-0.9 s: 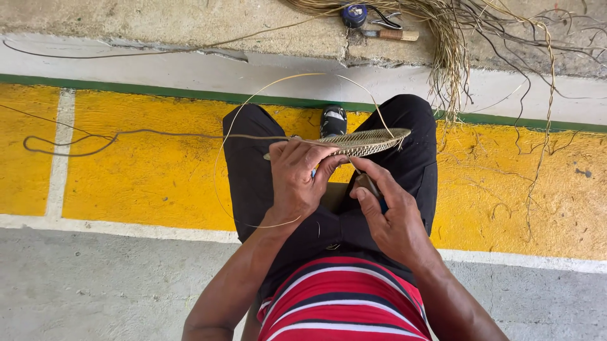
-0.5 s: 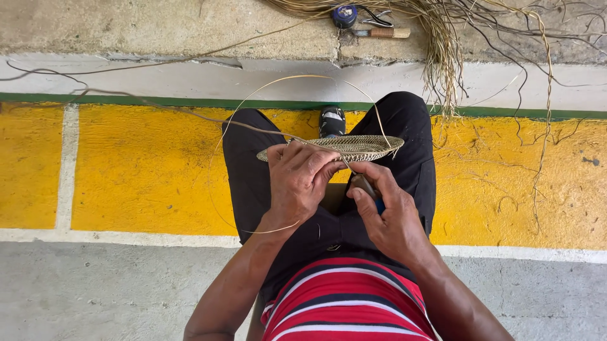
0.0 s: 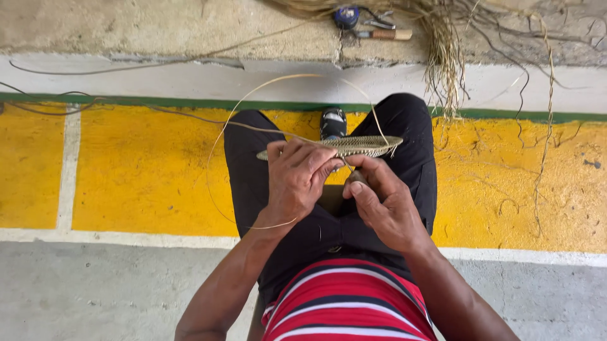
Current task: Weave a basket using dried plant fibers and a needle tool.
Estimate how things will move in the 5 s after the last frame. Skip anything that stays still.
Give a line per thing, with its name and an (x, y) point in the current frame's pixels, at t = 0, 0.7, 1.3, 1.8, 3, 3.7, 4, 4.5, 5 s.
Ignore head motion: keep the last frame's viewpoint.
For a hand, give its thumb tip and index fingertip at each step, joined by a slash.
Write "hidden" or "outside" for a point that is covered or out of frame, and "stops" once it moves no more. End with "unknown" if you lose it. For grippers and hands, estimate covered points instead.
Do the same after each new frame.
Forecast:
thin pale fiber strand: (266, 84) (260, 78) (258, 80) (256, 84) (264, 96) (262, 96) (262, 100) (261, 99) (266, 102)
left hand: (343, 162)/(335, 151) (339, 156)/(332, 140) (335, 158)/(328, 143) (333, 158)/(326, 147) (335, 157)/(328, 143) (331, 158)/(327, 142) stops
right hand: (355, 186)/(351, 161) (355, 181)/(349, 151) (350, 182)/(343, 154) (345, 185)/(344, 158) (347, 184)/(344, 153) (346, 179)/(342, 153) (343, 184)/(339, 152) stops

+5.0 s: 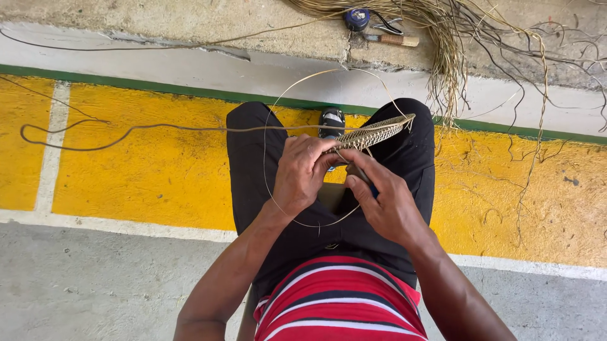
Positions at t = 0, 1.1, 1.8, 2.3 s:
oval woven basket: (349, 139) (332, 160) (344, 165) (333, 167)
blue-handled needle tool: (361, 177) (387, 256) stops
thin pale fiber strand: (281, 96) (264, 67) (276, 95) (263, 102)
left hand: (337, 157)/(336, 141) (290, 164)/(278, 156) (342, 196)/(335, 186) (349, 192)/(330, 182)
right hand: (349, 181)/(346, 152) (374, 175)/(380, 159) (364, 196)/(377, 186) (365, 191)/(367, 183)

